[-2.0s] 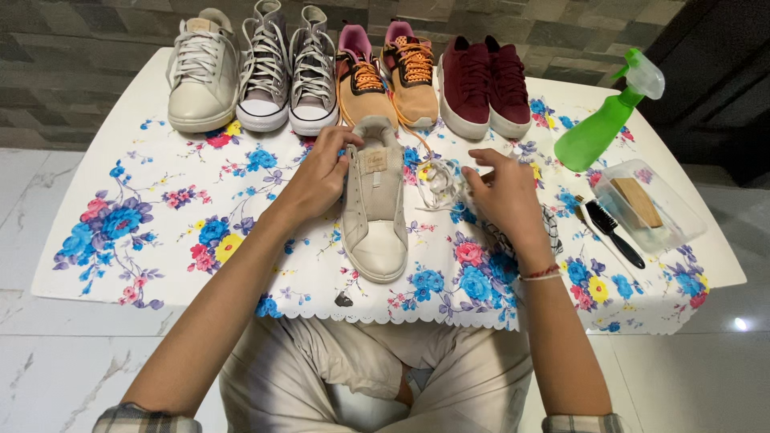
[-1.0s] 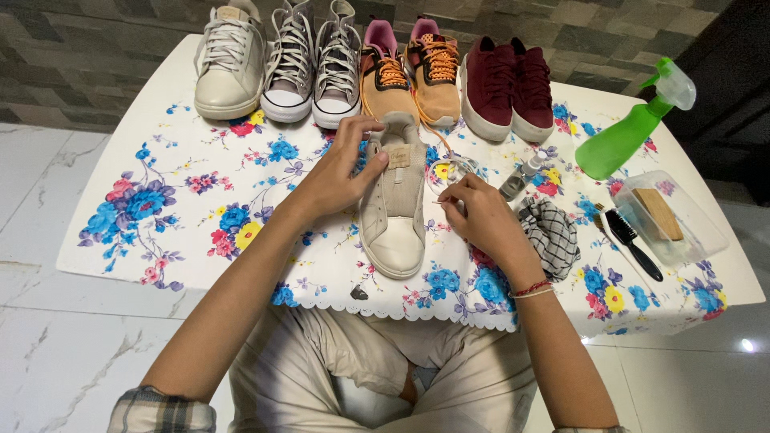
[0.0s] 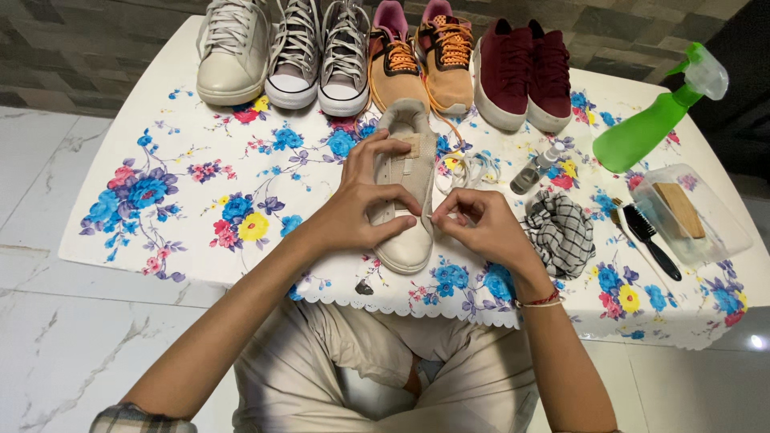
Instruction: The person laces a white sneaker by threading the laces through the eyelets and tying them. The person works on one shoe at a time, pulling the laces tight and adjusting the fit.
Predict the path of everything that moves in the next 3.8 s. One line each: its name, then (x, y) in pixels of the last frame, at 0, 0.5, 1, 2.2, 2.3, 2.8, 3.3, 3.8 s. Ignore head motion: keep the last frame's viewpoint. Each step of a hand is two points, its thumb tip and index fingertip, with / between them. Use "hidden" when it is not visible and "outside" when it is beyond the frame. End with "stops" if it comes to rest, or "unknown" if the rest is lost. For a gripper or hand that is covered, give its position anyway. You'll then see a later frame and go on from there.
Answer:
white shoelace: (470, 174) (469, 172) (470, 173) (434, 212) (434, 213) (416, 207) (428, 213) (417, 211)
left hand: (417, 221)/(416, 211) (426, 217)/(420, 210) (420, 212)/(416, 208) (427, 224)/(423, 209) (425, 215)/(419, 207) (355, 184)/(351, 186) (419, 223)/(419, 209) (394, 207)/(387, 201)
right hand: (438, 227)/(436, 221) (428, 220)/(430, 215) (425, 204)/(431, 214) (440, 199)/(438, 213) stops

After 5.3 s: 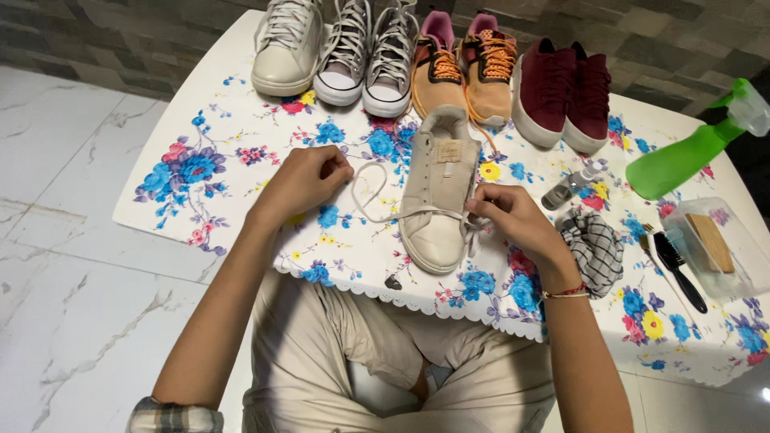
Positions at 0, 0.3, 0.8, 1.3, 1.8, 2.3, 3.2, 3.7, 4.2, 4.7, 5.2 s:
white shoelace: (411, 213) (393, 214) (362, 196) (436, 188) (490, 203) (482, 223) (448, 216) (447, 217) (458, 218) (462, 226) (459, 226)
left hand: (350, 173)/(345, 176) (347, 175)/(345, 177) (347, 176)/(345, 177) (348, 178)/(345, 179) (348, 178)/(345, 180) (418, 184)/(402, 197) (420, 206)/(417, 217) (421, 212)/(420, 218) (412, 217)/(409, 217) (381, 196)/(379, 197) (389, 187)/(397, 178)
right hand: (467, 203)/(469, 216) (444, 183)/(455, 183) (374, 199)/(374, 195) (528, 151)/(528, 146) (719, 178)/(720, 180) (558, 182)/(557, 178) (433, 216)/(435, 212) (429, 217)/(428, 213) (465, 176)/(479, 188) (464, 181)/(470, 194) (469, 182)/(473, 194)

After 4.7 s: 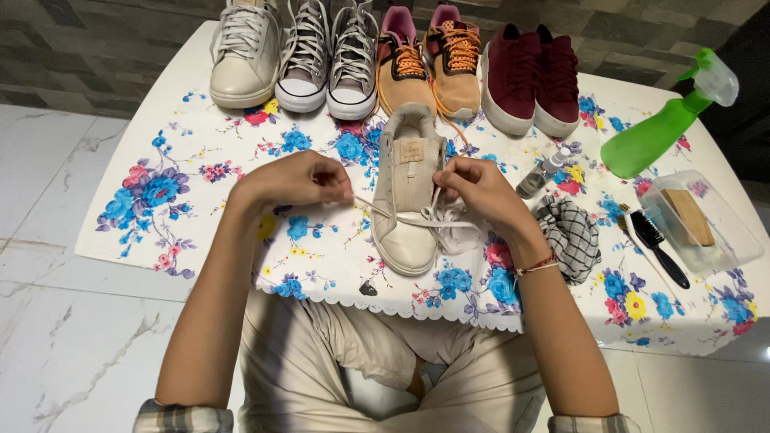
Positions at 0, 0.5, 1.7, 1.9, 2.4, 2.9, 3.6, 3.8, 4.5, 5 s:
white shoelace: (433, 223) (431, 223) (382, 206) (382, 210) (403, 214) (394, 213) (410, 215) (408, 213) (392, 208) (389, 205)
left hand: (348, 201)/(347, 202) (356, 190)/(364, 180) (297, 165)/(286, 160) (324, 175)/(333, 156) (381, 215)/(380, 208) (352, 209)/(350, 204) (389, 224)/(388, 211) (390, 218)/(388, 212) (351, 186)/(352, 198) (344, 178)/(341, 180)
right hand: (432, 177)/(439, 190) (438, 178)/(444, 189) (442, 179)/(439, 182) (443, 179)/(437, 182) (441, 179)/(434, 182) (450, 182)/(439, 179) (448, 181)/(433, 179) (448, 179)/(435, 177) (451, 182)/(437, 182) (457, 180)/(450, 184)

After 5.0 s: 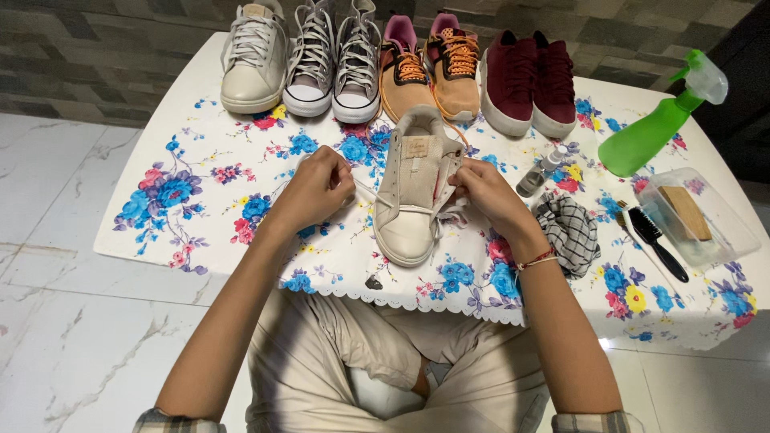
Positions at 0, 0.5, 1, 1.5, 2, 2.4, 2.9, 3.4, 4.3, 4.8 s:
white shoelace: (392, 204) (403, 209) (398, 207) (392, 205) (388, 199) (384, 205) (362, 209) (355, 203) (429, 212) (439, 212)
left hand: (349, 179)/(346, 181) (392, 216)/(389, 202) (378, 202)/(374, 203) (344, 174)/(342, 175) (346, 167)/(343, 169) (302, 120)/(332, 155) (300, 183)/(286, 177) (334, 128)/(335, 121) (400, 198)/(384, 200) (397, 198)/(382, 202)
right hand: (458, 180)/(451, 184) (446, 178)/(435, 178) (448, 177)/(437, 177) (453, 177)/(444, 178) (452, 179)/(451, 184) (459, 175)/(454, 183) (455, 175)/(447, 183) (455, 157)/(447, 183) (479, 174)/(485, 189) (472, 169)/(474, 170)

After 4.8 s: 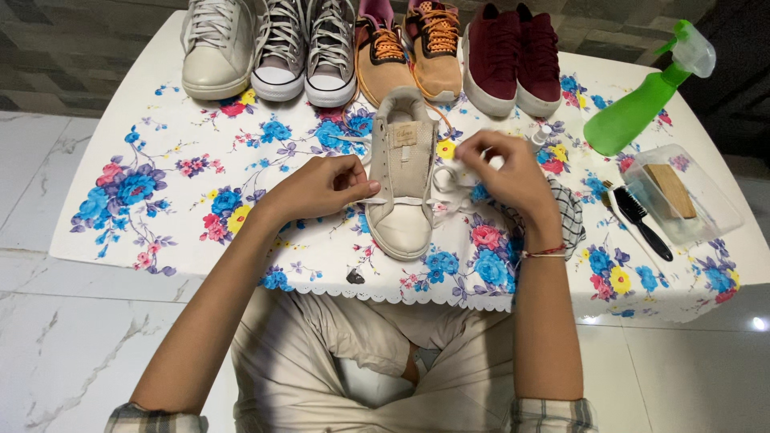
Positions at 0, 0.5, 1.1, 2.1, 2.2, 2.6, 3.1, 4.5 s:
white shoelace: (421, 201) (422, 199) (416, 199) (396, 200) (396, 200) (397, 200) (382, 197) (357, 191)
left hand: (376, 188)/(361, 191) (376, 187)/(361, 192) (372, 185)/(357, 192) (359, 172)/(361, 166) (374, 194)/(374, 182) (377, 206)/(376, 199) (347, 195)/(342, 189) (299, 169)/(286, 169)
right hand: (453, 155)/(456, 156) (463, 144)/(465, 135) (454, 147)/(456, 133) (426, 160)/(434, 178) (418, 175)/(428, 185) (421, 170)/(430, 182) (431, 171)/(436, 184) (437, 177)/(428, 182)

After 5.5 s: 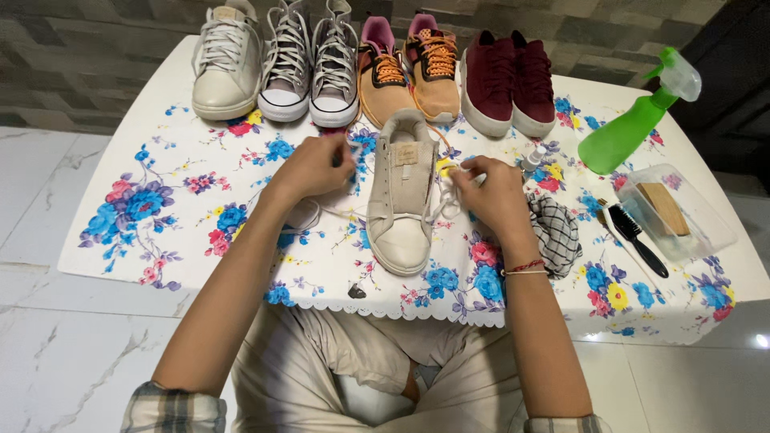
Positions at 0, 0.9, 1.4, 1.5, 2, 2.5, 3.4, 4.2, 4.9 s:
white shoelace: (391, 216) (393, 216) (389, 216) (387, 215) (376, 215) (377, 214) (385, 215) (331, 203) (325, 208)
left hand: (352, 165)/(347, 165) (344, 160)/(337, 158) (346, 154)/(344, 148) (342, 148)/(346, 142) (351, 144)/(354, 137) (357, 153)/(356, 141) (395, 190)/(405, 178) (425, 204)/(427, 200) (429, 206)/(421, 204)
right hand: (454, 175)/(462, 168) (526, 120)/(526, 113) (457, 162)/(456, 161) (449, 173)/(448, 172) (452, 150)/(441, 177) (427, 185)/(431, 191) (425, 204)/(428, 208) (440, 206)/(436, 209) (435, 207)/(431, 210)

